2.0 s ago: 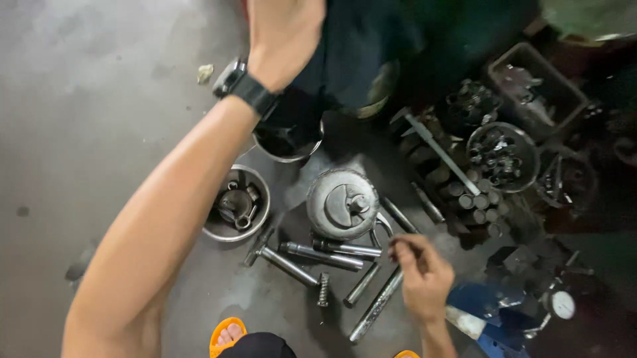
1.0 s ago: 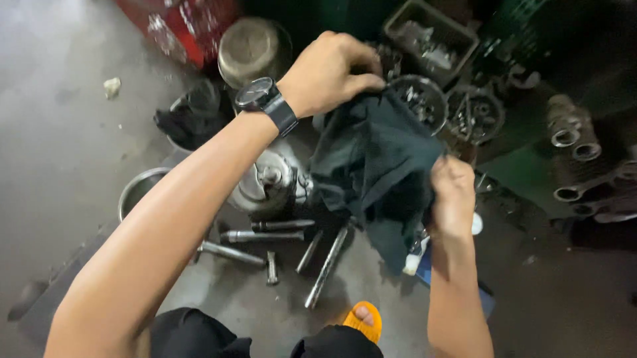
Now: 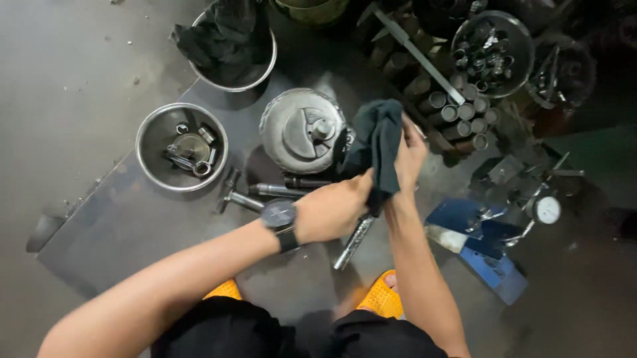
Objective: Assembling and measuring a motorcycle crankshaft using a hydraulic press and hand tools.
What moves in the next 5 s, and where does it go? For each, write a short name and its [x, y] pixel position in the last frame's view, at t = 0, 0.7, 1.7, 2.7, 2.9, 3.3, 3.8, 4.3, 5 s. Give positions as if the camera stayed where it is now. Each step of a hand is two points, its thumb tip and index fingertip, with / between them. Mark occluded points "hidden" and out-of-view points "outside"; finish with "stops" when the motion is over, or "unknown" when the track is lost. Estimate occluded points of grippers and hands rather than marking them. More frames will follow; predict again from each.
dark green cloth: [376, 147] [329, 169] [424, 210] [347, 174] [352, 179] [373, 179] [390, 184] [388, 182] [376, 176]
crankshaft half with crank pin: [310, 134] [301, 123] [312, 108] [316, 133] stops
steel connecting rod: [189, 163] [189, 163] [189, 163] [189, 163] [189, 163] [181, 160] [319, 121] [330, 121] [277, 116]
left hand: [361, 206]/[374, 175] [273, 134]/[273, 115] [294, 99]/[309, 73] [291, 137]/[280, 123] [203, 173]/[204, 165] [187, 182]/[195, 172] [321, 139]/[321, 126] [326, 138]/[327, 128] [294, 127]/[294, 119]
right hand: [406, 125]/[407, 113] [315, 124]/[337, 113] [466, 195]/[420, 192] [378, 159]/[369, 147] [392, 164]/[379, 153] [416, 172]/[402, 158] [433, 179]/[418, 162] [429, 176]/[410, 163] [410, 166]/[413, 146]

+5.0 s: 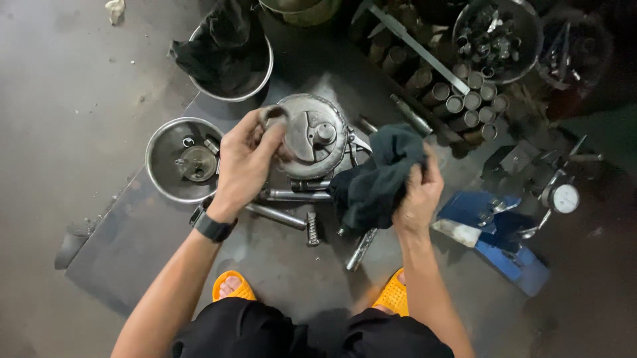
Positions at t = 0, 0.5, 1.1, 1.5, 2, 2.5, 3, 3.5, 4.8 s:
dark green cloth: [379, 179] [336, 175] [357, 228] [360, 207] [347, 226] outside [196, 51] [217, 55] [217, 55]
steel connecting rod: [274, 127] [322, 182] [334, 216] [341, 183] [252, 157] [139, 155] [153, 148] [299, 151] [340, 141]
left hand: [291, 136]/[292, 128] [328, 197]/[316, 199] [325, 209]/[325, 195] [331, 207]/[320, 209] [254, 161]/[249, 145] [156, 159]/[164, 152] [113, 167]/[190, 153] [253, 146]/[309, 176] [332, 154]/[328, 118]
right hand: [415, 165]/[417, 144] [342, 177]/[347, 140] [336, 238]/[328, 216] [366, 188]/[371, 166] [376, 241]/[367, 211] [304, 0]/outside [217, 65]/[218, 19] [308, 140]/[291, 138] [351, 151]/[338, 126]

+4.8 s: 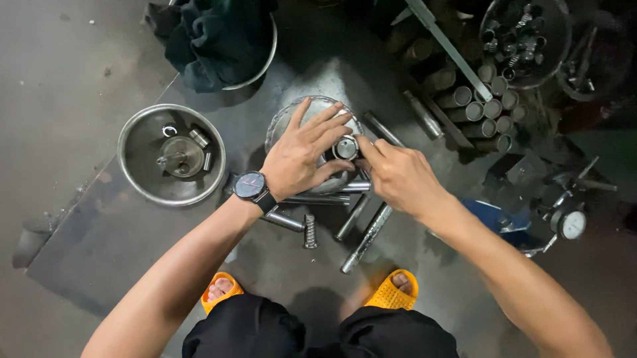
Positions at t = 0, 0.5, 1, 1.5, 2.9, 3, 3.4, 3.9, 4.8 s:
crankshaft half with crank pin: [333, 151] [333, 147] [382, 325] outside [316, 212] [291, 224] [178, 188] [224, 214] hidden
steel connecting rod: [360, 156] [358, 155] [508, 209] hidden outside [327, 170] [202, 195] [237, 202] hidden
left hand: [349, 170]/[350, 129] [349, 165]/[346, 125] [300, 353]/outside outside [264, 156]/[356, 176] [223, 174]/[310, 173] [76, 181]/[118, 159] [189, 212]/[188, 168] unknown
right hand: [369, 165]/[358, 137] [361, 160]/[357, 139] outside/[579, 124] unknown

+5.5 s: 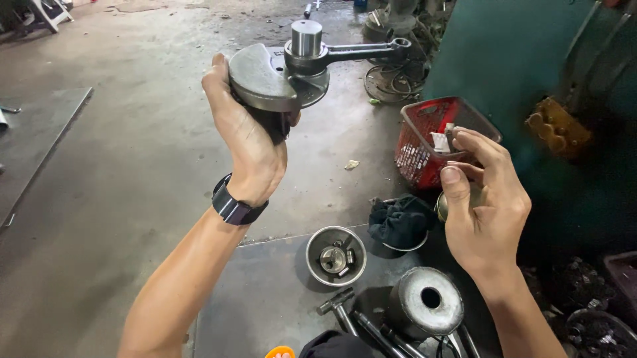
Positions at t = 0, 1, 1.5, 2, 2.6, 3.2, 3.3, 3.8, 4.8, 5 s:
crankshaft half with crank pin: [278, 78] [404, 244] [438, 246] [439, 262] hidden hidden outside outside outside outside
steel connecting rod: [353, 52] [391, 218] [454, 241] [443, 264] outside outside outside outside hidden hidden
crankshaft half with pin hole: [332, 259] [332, 259] [320, 261] [312, 263] [200, 133] outside outside outside outside outside
left hand: [211, 62]/[258, 66] [395, 240]/[393, 227] [360, 244]/[360, 232] [325, 269]/[321, 267] [179, 115]/[185, 131] outside outside outside outside outside
right hand: [448, 165]/[461, 138] [387, 223]/[400, 214] [423, 271]/[441, 239] [425, 297]/[432, 264] outside outside outside outside outside outside

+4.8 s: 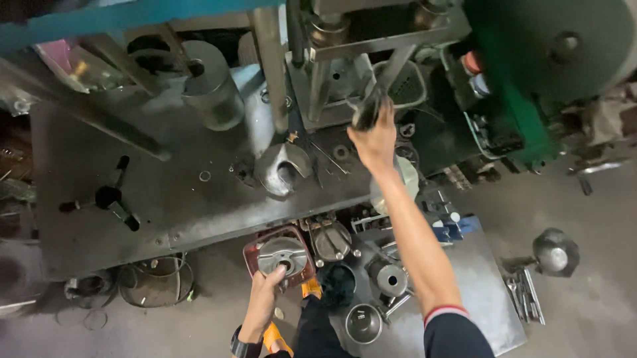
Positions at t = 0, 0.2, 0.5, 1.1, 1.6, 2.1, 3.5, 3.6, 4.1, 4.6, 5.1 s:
crankshaft half with crank pin: [368, 109] [347, 80] hidden hidden hidden [347, 81] [347, 81] [347, 81] [347, 81] [347, 81] hidden
crankshaft half with pin hole: [282, 257] [268, 255] [254, 270] [264, 248] [284, 194] [361, 182] hidden hidden hidden [341, 75] hidden
press control lever with metal knob: [352, 249] [352, 249] [352, 249] [352, 249] [352, 249] [352, 249] [352, 249] [352, 249] [352, 249] [352, 249] [341, 241]
left hand: [281, 268]/[287, 265] [266, 269]/[268, 267] [254, 281]/[257, 275] [264, 260]/[267, 252] [287, 213]/[281, 207] [339, 190]/[338, 188] [287, 4]/outside [287, 4]/outside [288, 3]/outside [299, 54]/[289, 22] [274, 261]/[269, 256]
right hand: [349, 129]/[384, 95] [341, 96]/[359, 53] [342, 83]/[338, 74] [338, 91]/[337, 74] [337, 95]/[339, 76] [375, 187]/[348, 171] [335, 47]/[338, 39] [339, 46]/[340, 33] [372, 36]/[359, 18] [365, 158]/[356, 151] [343, 231]/[340, 227]

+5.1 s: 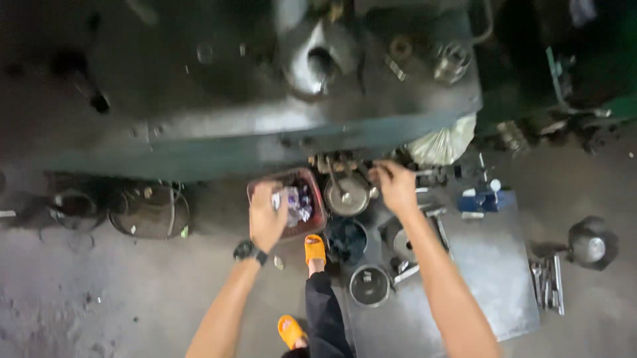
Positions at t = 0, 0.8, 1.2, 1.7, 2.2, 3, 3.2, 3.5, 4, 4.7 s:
press control lever with metal knob: [372, 183] [380, 172] [381, 155] stops
left hand: [285, 192]/[279, 184] [287, 161]/[279, 157] [379, 192]/[364, 185] [369, 196]/[363, 188] stops
right hand: [379, 169]/[374, 164] [379, 168]/[379, 162] [375, 155]/[375, 148] [374, 148]/[374, 141] stops

